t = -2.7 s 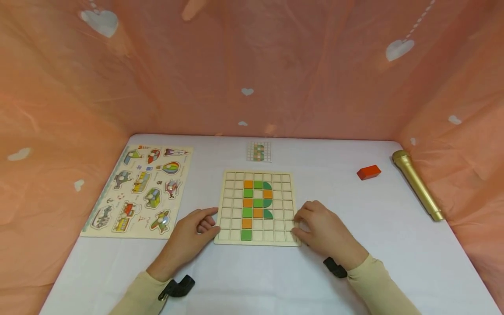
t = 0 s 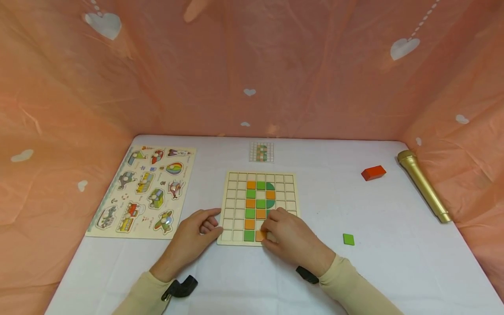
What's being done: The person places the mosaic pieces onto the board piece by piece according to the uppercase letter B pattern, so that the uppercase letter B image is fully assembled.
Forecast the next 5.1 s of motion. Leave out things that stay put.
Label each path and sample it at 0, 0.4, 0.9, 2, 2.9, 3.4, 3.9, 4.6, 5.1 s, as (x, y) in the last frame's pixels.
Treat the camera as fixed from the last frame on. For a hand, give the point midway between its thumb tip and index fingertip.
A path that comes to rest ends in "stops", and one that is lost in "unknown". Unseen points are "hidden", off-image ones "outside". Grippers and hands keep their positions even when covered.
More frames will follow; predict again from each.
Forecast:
light green square tile: (348, 239) (348, 239) (348, 239) hidden (348, 240) (318, 228) (280, 222) (272, 224) (271, 225)
right hand: (261, 237) (260, 237) (261, 237) (310, 230) (344, 244) (315, 230) (278, 225) (270, 226) (270, 226)

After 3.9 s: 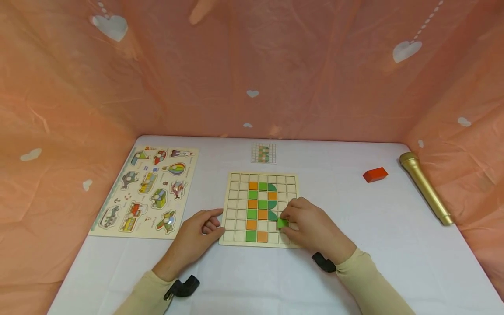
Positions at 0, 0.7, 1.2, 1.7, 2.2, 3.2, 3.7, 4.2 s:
right hand: (280, 226) (272, 227) (271, 226) (273, 227) (276, 227) (319, 246) (313, 245) (319, 237)

